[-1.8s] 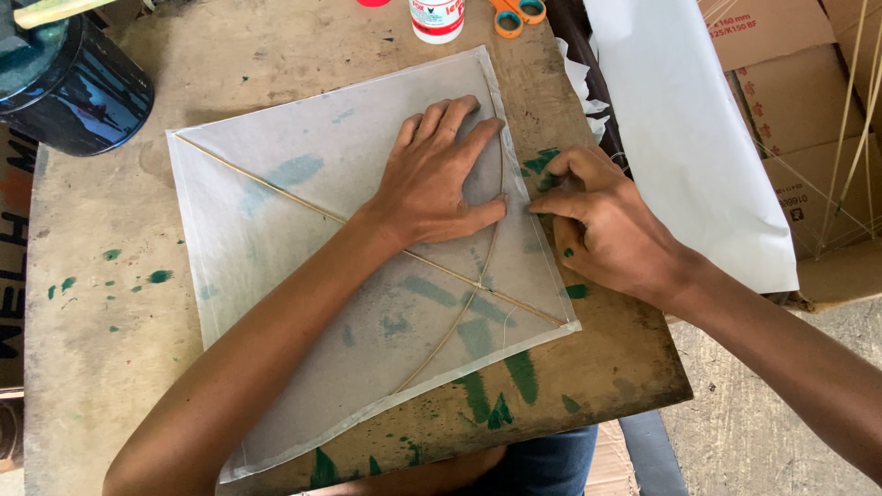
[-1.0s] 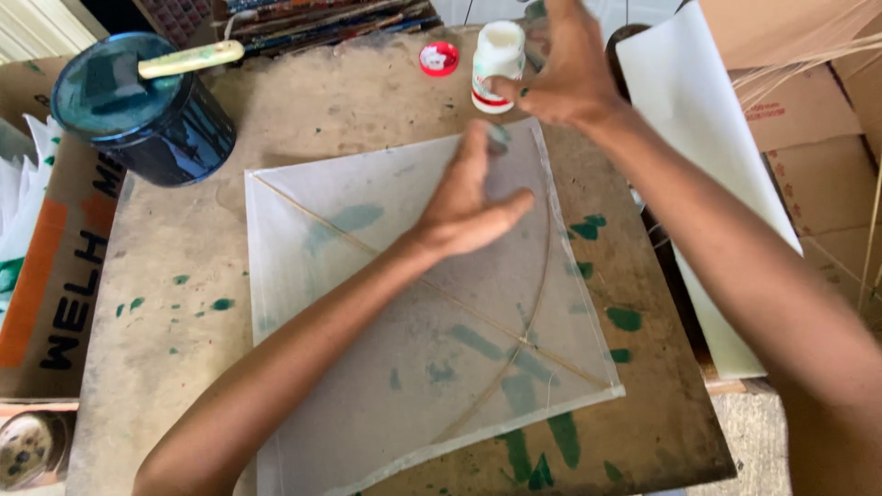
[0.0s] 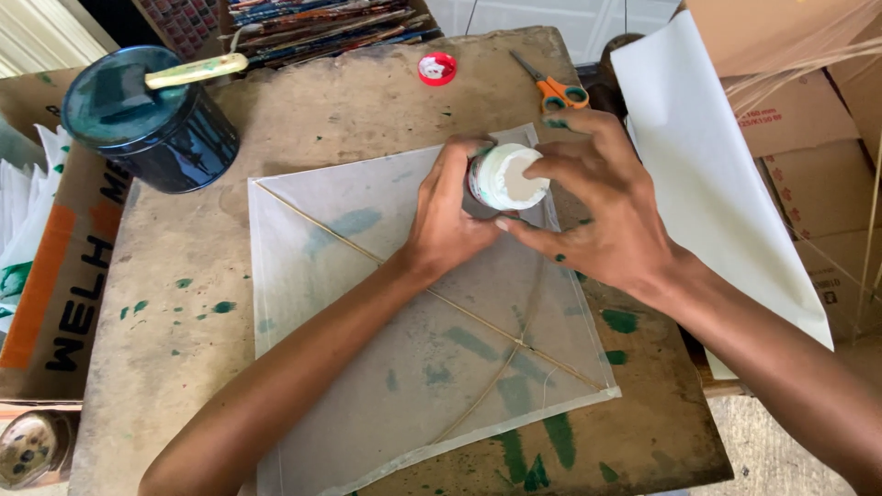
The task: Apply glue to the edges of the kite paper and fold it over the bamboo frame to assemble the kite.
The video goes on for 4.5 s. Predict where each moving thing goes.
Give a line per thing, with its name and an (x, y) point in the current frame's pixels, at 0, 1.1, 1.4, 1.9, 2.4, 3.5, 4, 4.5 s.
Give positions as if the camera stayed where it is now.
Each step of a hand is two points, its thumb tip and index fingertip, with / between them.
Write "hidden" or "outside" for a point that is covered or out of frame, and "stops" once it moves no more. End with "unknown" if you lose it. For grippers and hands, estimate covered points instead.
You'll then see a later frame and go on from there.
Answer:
white glue jar with red label: (504, 178) (515, 179) (556, 157) (594, 142) (597, 139) (597, 139) (600, 140) (592, 161)
left hand: (514, 205)/(490, 149) (509, 210)/(501, 158) (535, 215)/(502, 133) (541, 267)/(542, 246) (527, 265)/(544, 232) (523, 267)/(546, 231) (525, 263)/(551, 220) (562, 220)/(544, 153)
right hand: (504, 222)/(529, 170) (506, 211)/(528, 176) (554, 183)/(597, 119) (589, 167)/(624, 97) (598, 239)/(564, 223) (600, 240)/(565, 242) (598, 159)/(623, 99) (582, 193)/(625, 107)

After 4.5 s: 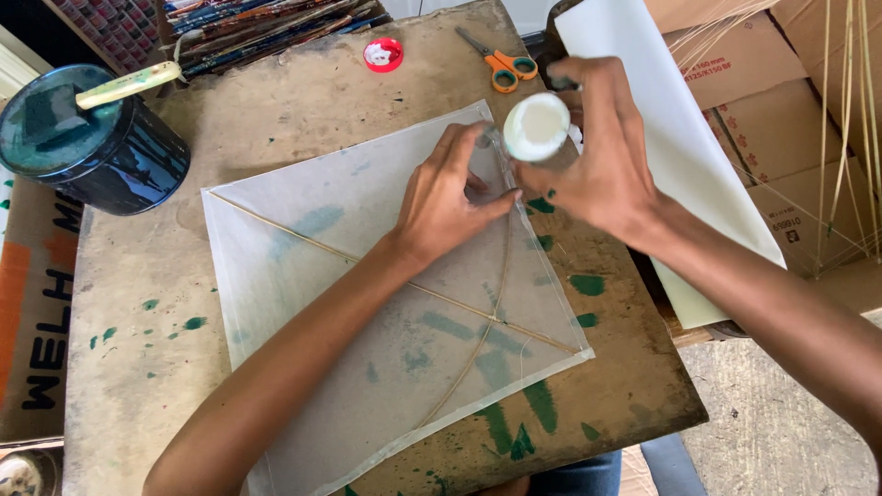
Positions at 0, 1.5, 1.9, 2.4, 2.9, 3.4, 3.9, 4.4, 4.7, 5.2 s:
white glue jar with red label: (536, 131) (524, 159) (549, 121) (537, 108) stops
left hand: (518, 194)/(491, 129) (517, 200)/(491, 120) (508, 243)/(506, 210) (498, 261)/(507, 227) (499, 261)/(511, 220) stops
right hand: (530, 164)/(557, 72) (513, 180)/(550, 146) (528, 144)/(586, 47) (556, 220)/(537, 196) (546, 231)/(530, 214) (547, 228)/(527, 218) (555, 231)/(526, 220) (559, 246)/(525, 228) (572, 258)/(532, 242) (586, 286)/(548, 275)

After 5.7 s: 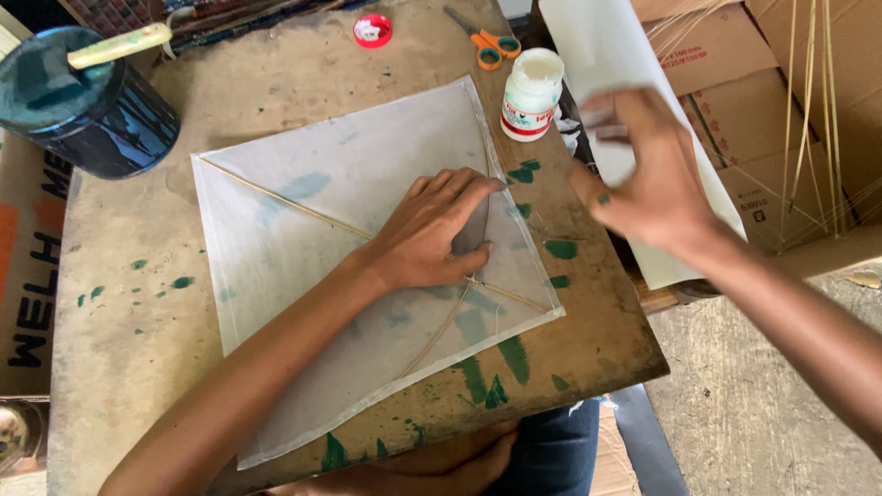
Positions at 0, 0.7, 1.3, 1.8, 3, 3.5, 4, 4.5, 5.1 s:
white glue jar with red label: (531, 95) (506, 130) (512, 136) (513, 135) (532, 84) (531, 93) stops
left hand: (487, 248)/(502, 193) (498, 176)/(468, 104) (495, 174)/(478, 113) (497, 174)/(478, 116) (496, 254)/(500, 228) (490, 263)/(511, 243) (489, 267)/(519, 247) stops
right hand: (580, 168)/(578, 111) (502, 159)/(530, 106) (494, 167)/(522, 153) (498, 168)/(526, 155) (515, 120)/(568, 33) (566, 243)/(539, 229) (565, 244)/(540, 239) (566, 248)/(540, 246) (568, 253)/(539, 257)

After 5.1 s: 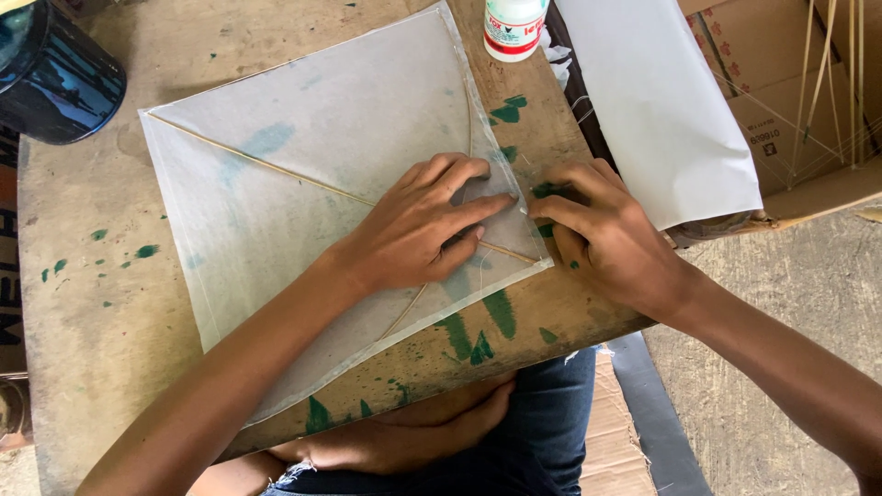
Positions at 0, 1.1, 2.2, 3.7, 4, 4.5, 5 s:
right hand: (560, 213)/(528, 220) (564, 243)/(534, 245) (565, 230)/(519, 224) (584, 256)/(551, 248) (574, 259)/(544, 255) (592, 267)/(543, 251) (588, 216)/(556, 180)

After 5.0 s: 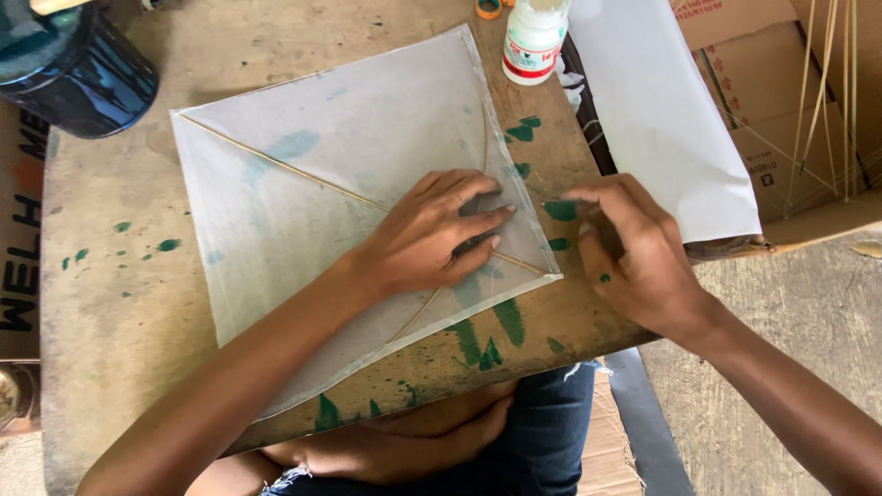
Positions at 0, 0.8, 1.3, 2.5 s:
white paper kite with bamboo frame: (360, 219) (360, 219) (394, 241) (398, 261)
left hand: (494, 236)/(509, 214) (461, 61)/(469, 34) (482, 41)/(486, 13) (480, 43)/(496, 10)
right hand: (596, 228)/(568, 192) (532, 130)/(526, 92) (531, 155)/(518, 113) (547, 129)/(516, 97)

